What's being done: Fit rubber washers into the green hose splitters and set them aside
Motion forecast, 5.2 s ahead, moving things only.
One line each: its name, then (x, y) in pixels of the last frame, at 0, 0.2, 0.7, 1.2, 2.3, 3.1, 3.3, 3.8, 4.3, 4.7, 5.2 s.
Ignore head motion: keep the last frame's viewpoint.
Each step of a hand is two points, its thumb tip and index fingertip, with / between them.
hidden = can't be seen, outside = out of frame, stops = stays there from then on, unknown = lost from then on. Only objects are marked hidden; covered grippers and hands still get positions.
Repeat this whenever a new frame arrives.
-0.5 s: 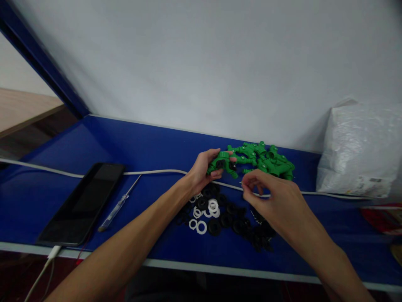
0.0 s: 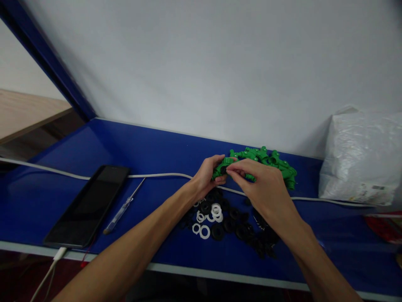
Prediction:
screwdriver with red and blue handle: (319, 243) (319, 243) hidden hidden hidden hidden (311, 184) (273, 169) (268, 171) hidden hidden
left hand: (225, 157)/(232, 166) (226, 157)/(231, 165) (230, 157)/(233, 167) (228, 159)/(231, 167) (220, 153)/(234, 156) (222, 154)/(234, 157) (221, 155)/(233, 159) (224, 157)/(233, 163) (223, 157)/(229, 164) (223, 159)/(226, 164) (226, 163)/(229, 168)
right hand: (234, 169)/(226, 173) (232, 170)/(224, 173) (227, 170)/(233, 164) (226, 174)/(231, 166) (264, 185)/(262, 181) unknown

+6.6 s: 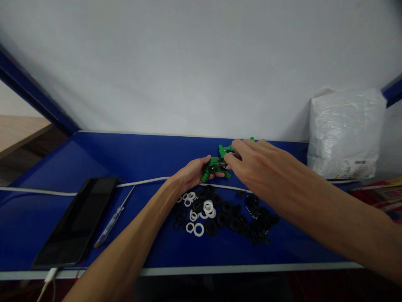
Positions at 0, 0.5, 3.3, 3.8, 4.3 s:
right hand: (243, 164)/(230, 166) (240, 163)/(227, 167) (238, 170)/(222, 171) (239, 173)/(220, 172) (236, 176)/(218, 170)

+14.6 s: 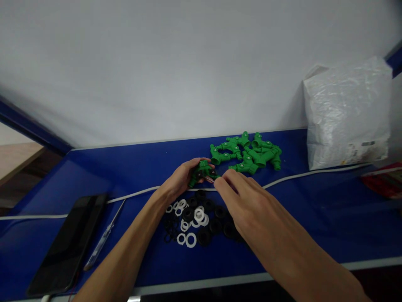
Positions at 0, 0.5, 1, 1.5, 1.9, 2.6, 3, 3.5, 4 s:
green hose splitter: (203, 171) (200, 166) (202, 165) (201, 165) (201, 164) (202, 167) (204, 165) (201, 163) (205, 166)
screwdriver with red and blue handle: (212, 180) (214, 171) (217, 174) (223, 178) (220, 181) (299, 214) (286, 213) (281, 209) (346, 246)
left hand: (202, 160)/(211, 162) (196, 154)/(205, 156) (197, 153)/(206, 154) (196, 153)/(205, 153) (197, 153)/(205, 154) (201, 152)/(204, 156) (202, 151)/(207, 154) (199, 148)/(204, 153) (201, 151)/(209, 160)
right hand: (239, 200)/(212, 193) (245, 187)/(220, 181) (243, 182)/(224, 186) (232, 181)/(228, 184) (227, 182)/(226, 189) (305, 223)/(300, 210) (294, 221)/(284, 208) (294, 217)/(276, 209) (258, 188)/(254, 170)

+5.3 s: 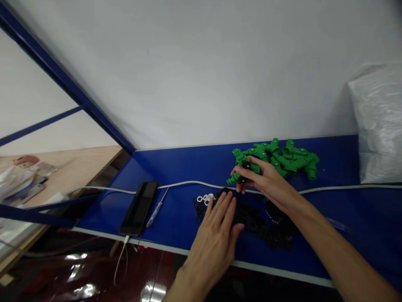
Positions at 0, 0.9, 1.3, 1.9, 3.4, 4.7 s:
green hose splitter: (244, 170) (241, 173) (240, 176) (235, 183) (232, 196) (231, 189)
black rubber washer: hidden hidden (213, 205) (213, 201) (226, 172) (231, 168)
left hand: (238, 228)/(237, 201) (208, 210)/(209, 204) (213, 207)/(213, 207) (213, 203)/(214, 206) (226, 171)/(228, 175) (231, 164)/(231, 171)
right hand: (235, 169)/(238, 171) (232, 175)/(235, 175) (231, 181)/(233, 177) (231, 171)/(230, 182) (225, 174)/(219, 188) (229, 168)/(225, 181)

